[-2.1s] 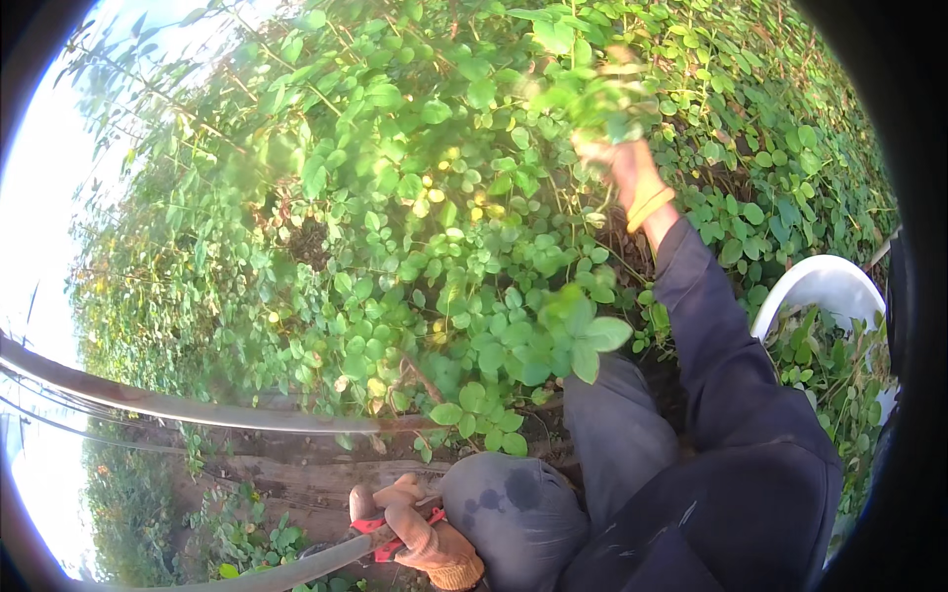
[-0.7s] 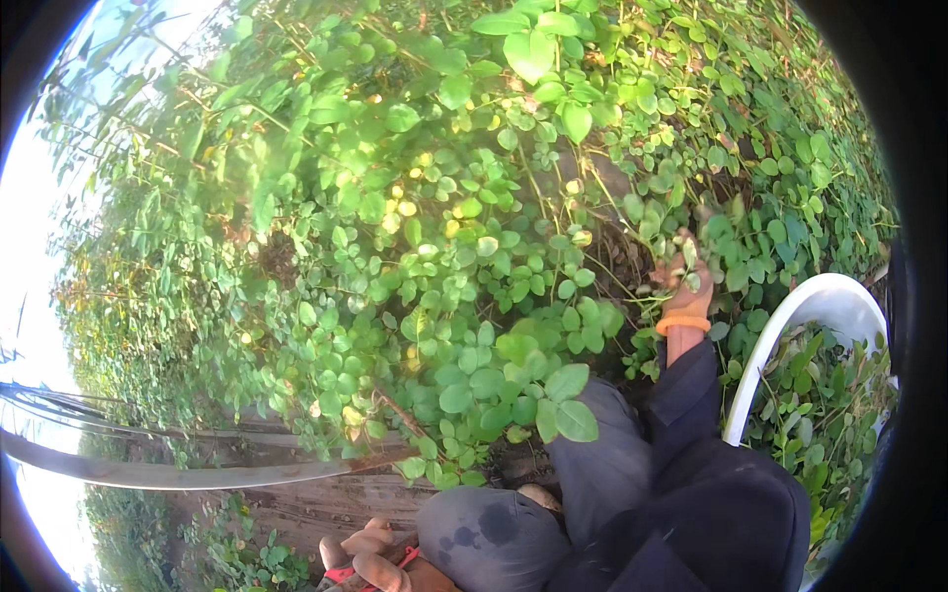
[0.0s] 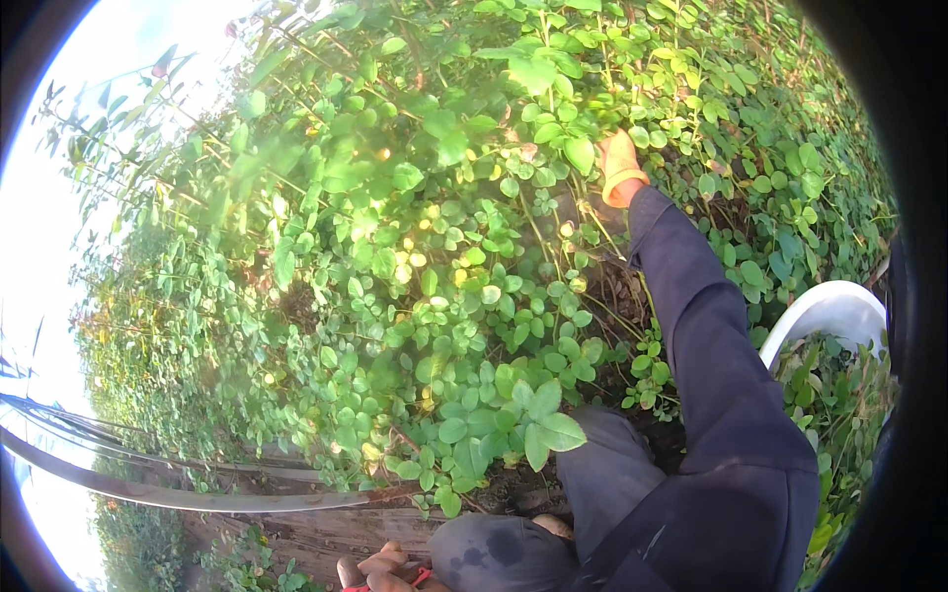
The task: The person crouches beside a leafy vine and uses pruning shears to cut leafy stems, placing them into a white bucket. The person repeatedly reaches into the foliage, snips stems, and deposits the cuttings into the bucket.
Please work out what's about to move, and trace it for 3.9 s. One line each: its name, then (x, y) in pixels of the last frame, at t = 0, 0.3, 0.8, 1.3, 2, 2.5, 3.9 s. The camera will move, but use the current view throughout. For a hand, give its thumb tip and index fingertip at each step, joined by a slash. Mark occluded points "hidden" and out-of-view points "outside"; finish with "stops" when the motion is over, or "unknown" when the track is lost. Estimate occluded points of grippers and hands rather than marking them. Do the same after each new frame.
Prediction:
red-handled pruning shears: (397, 582) (386, 583) (371, 589) (387, 578) (383, 581) (420, 578) (410, 577)
bunch of green leafy stems: (607, 118) (644, 168) (617, 178) (738, 122) (717, 132) (724, 104) (724, 163)
left hand: (378, 572)/(350, 556) (369, 570)/(380, 555) (365, 568)/(341, 550) (374, 558)/(338, 546) (368, 567)/(345, 552) (408, 555)/(406, 556) (375, 572)/(360, 556)
right hand: (594, 134)/(590, 141) (629, 184)/(623, 183) (596, 206)/(598, 197) (733, 141)/(726, 143) (695, 147)/(689, 146) (706, 120)/(702, 123) (712, 183)/(709, 170)

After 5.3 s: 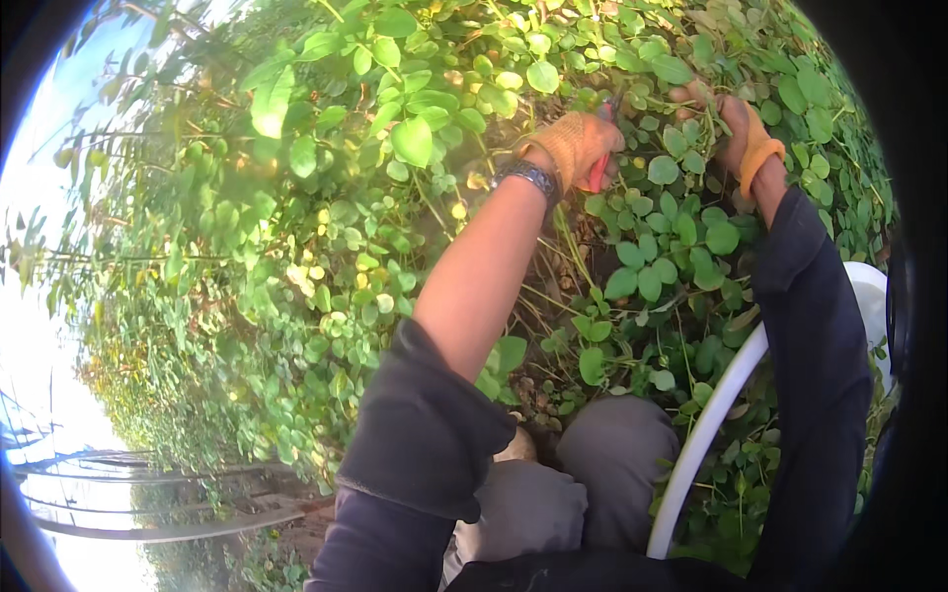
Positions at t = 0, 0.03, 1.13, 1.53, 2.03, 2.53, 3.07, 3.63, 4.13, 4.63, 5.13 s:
red-handled pruning shears: (603, 141) (603, 142) (594, 115) (599, 118) (638, 148) (704, 270) (741, 334) (696, 307) (633, 254) (614, 391) (603, 393)
bunch of green leafy stems: (696, 111) (694, 113) (688, 123) (689, 121) (697, 111) (720, 135) (784, 292) (790, 464) hidden hidden hidden
left hand: (618, 168)/(613, 165) (616, 169)/(612, 162) (613, 106)/(614, 120) (617, 104)/(619, 117) (639, 159)/(646, 174) (693, 334)/(693, 294) (713, 368)/(718, 331) (684, 345)/(690, 305) (652, 296)/(664, 272) (631, 453)/(664, 396) (619, 448)/(649, 413)
right hand: (707, 81)/(681, 82) (705, 80)/(680, 85) (683, 95)/(670, 101) (684, 84)/(669, 86) (709, 73)/(686, 65) (730, 90)/(696, 75) (818, 246)/(793, 206) (809, 473)/(810, 444) unknown

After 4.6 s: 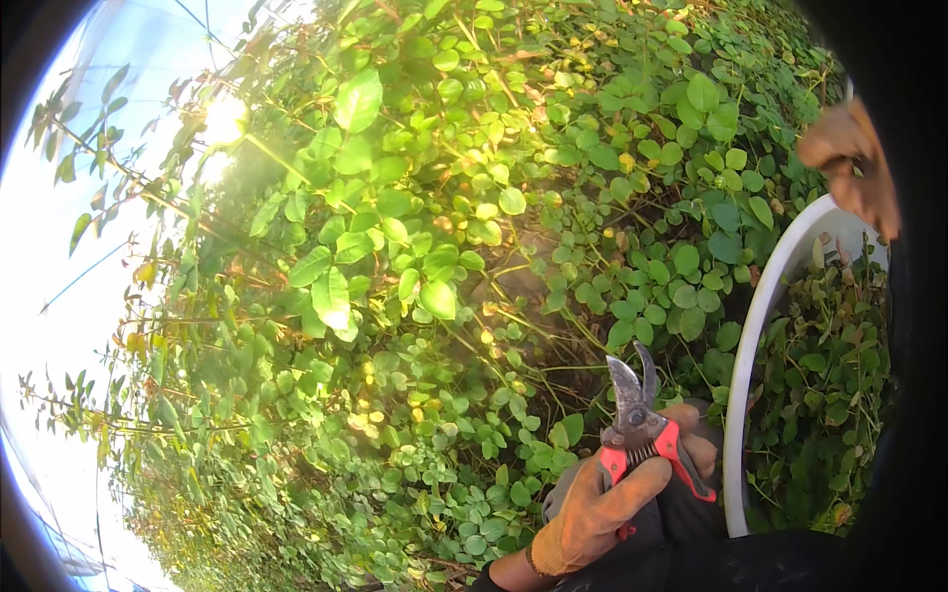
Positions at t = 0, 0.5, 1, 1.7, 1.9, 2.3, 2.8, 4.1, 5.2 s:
red-handled pruning shears: (638, 426) (629, 431) (638, 423) (631, 444) (634, 443) (646, 425) (636, 452) (652, 446) (615, 405)
leafy stems with withered brown leaves: hidden hidden hidden hidden hidden hidden (653, 73) (671, 30) (657, 43)
left hand: (664, 461)/(681, 412) (651, 461)/(669, 430) (666, 453)/(681, 419) (641, 484)/(673, 436) (641, 487)/(679, 439) (660, 473)/(682, 419) (643, 502)/(679, 460) (655, 487)/(683, 437) (635, 431)/(658, 397)

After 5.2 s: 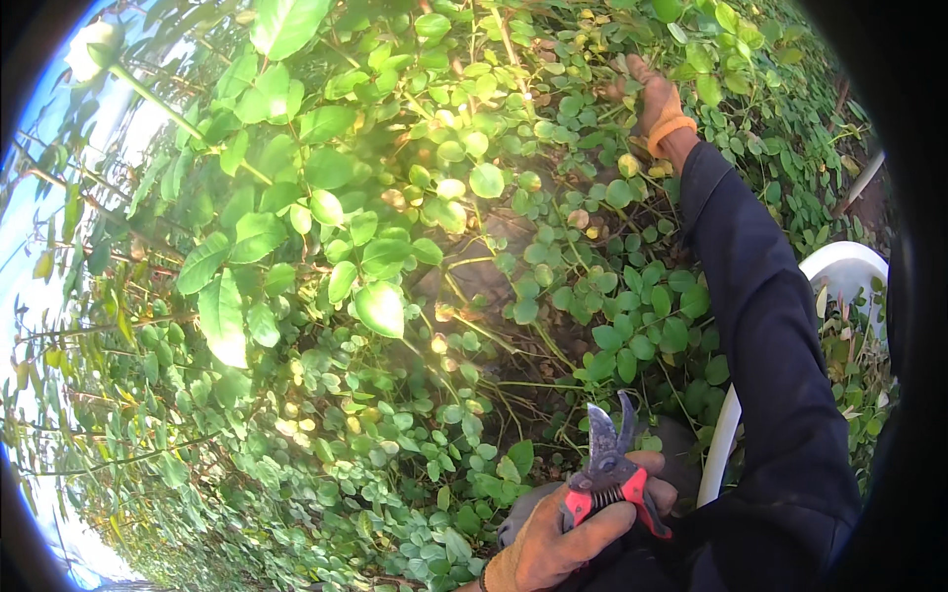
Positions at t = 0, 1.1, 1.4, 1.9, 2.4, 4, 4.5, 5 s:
red-handled pruning shears: (609, 471) (576, 103) (575, 98) (572, 98) (589, 146) (744, 497) (738, 493) (733, 488)
leafy stems with withered brown leaves: (681, 37) (627, 76) (624, 76) (616, 70) (679, 40) (741, 41) (731, 46) (734, 13)
left hand: (636, 513)/(655, 459) (585, 95)/(583, 104) (582, 94)/(581, 106) (578, 95)/(582, 109) (615, 150)/(615, 167) (731, 497)/(760, 469) (715, 467)/(718, 462) (728, 482)/(752, 459)
right hand: (628, 70)/(623, 61) (635, 65)/(625, 44) (639, 77)/(631, 47) (626, 70)/(622, 48) (639, 50)/(624, 55) (724, 106)/(716, 99) (679, 90)/(679, 90) (725, 87)/(701, 64)

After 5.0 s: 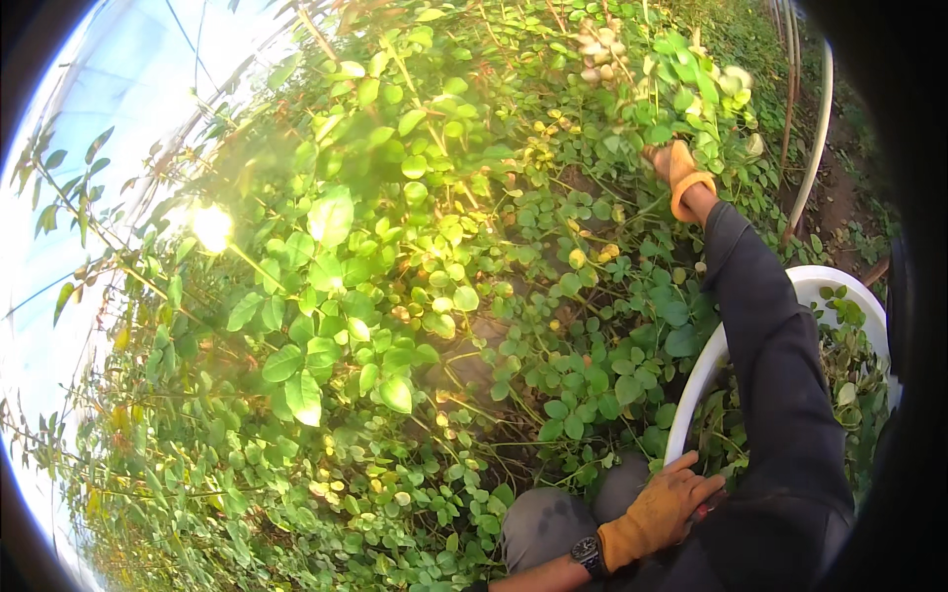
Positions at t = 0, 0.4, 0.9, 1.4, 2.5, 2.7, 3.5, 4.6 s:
red-handled pruning shears: (702, 508) (722, 516) (717, 538) (714, 539) hidden hidden hidden (692, 470)
leafy stems with withered brown leaves: (667, 86) (812, 157) (775, 450) (775, 450) hidden hidden hidden hidden
green leafy sprig: hidden hidden hidden hidden (703, 150) (678, 159) (695, 110) (717, 151)
left hand: (696, 503)/(715, 480) (705, 520)/(724, 493) (703, 540)/(722, 518) (705, 538)/(730, 505) (679, 512)/(694, 493) (672, 522)/(686, 508) (665, 533)/(685, 519) (681, 480)/(699, 450)
right hand: (669, 160)/(647, 144) (833, 193)/(827, 191) (874, 397)/(872, 406) (732, 201)/(731, 203) (677, 192)/(678, 177) (686, 211)/(687, 198) (702, 110)/(696, 108) (757, 150)/(760, 157)

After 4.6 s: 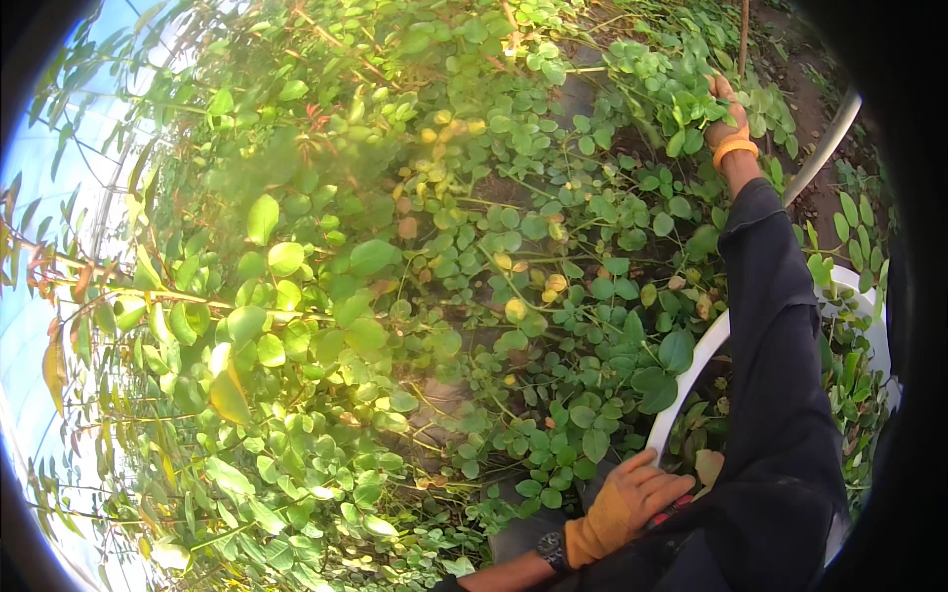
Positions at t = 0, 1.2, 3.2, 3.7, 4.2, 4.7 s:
red-handled pruning shears: (674, 505) (591, 112) (581, 520) (574, 552) (601, 553) (560, 571)
green leafy sprig: (667, 92) (673, 80) (779, 436) (713, 552) (713, 552) hidden
left hand: (664, 512)/(681, 487) (593, 140)/(590, 125) (597, 537)/(605, 522) (590, 575)/(603, 560) (617, 575)/(623, 558) outside/(591, 571)
right hand: (719, 85)/(724, 96) (712, 63)/(723, 70) (796, 430)/(800, 411) (832, 484)/(832, 486) (812, 438)/(811, 446) (752, 429)/(745, 413)

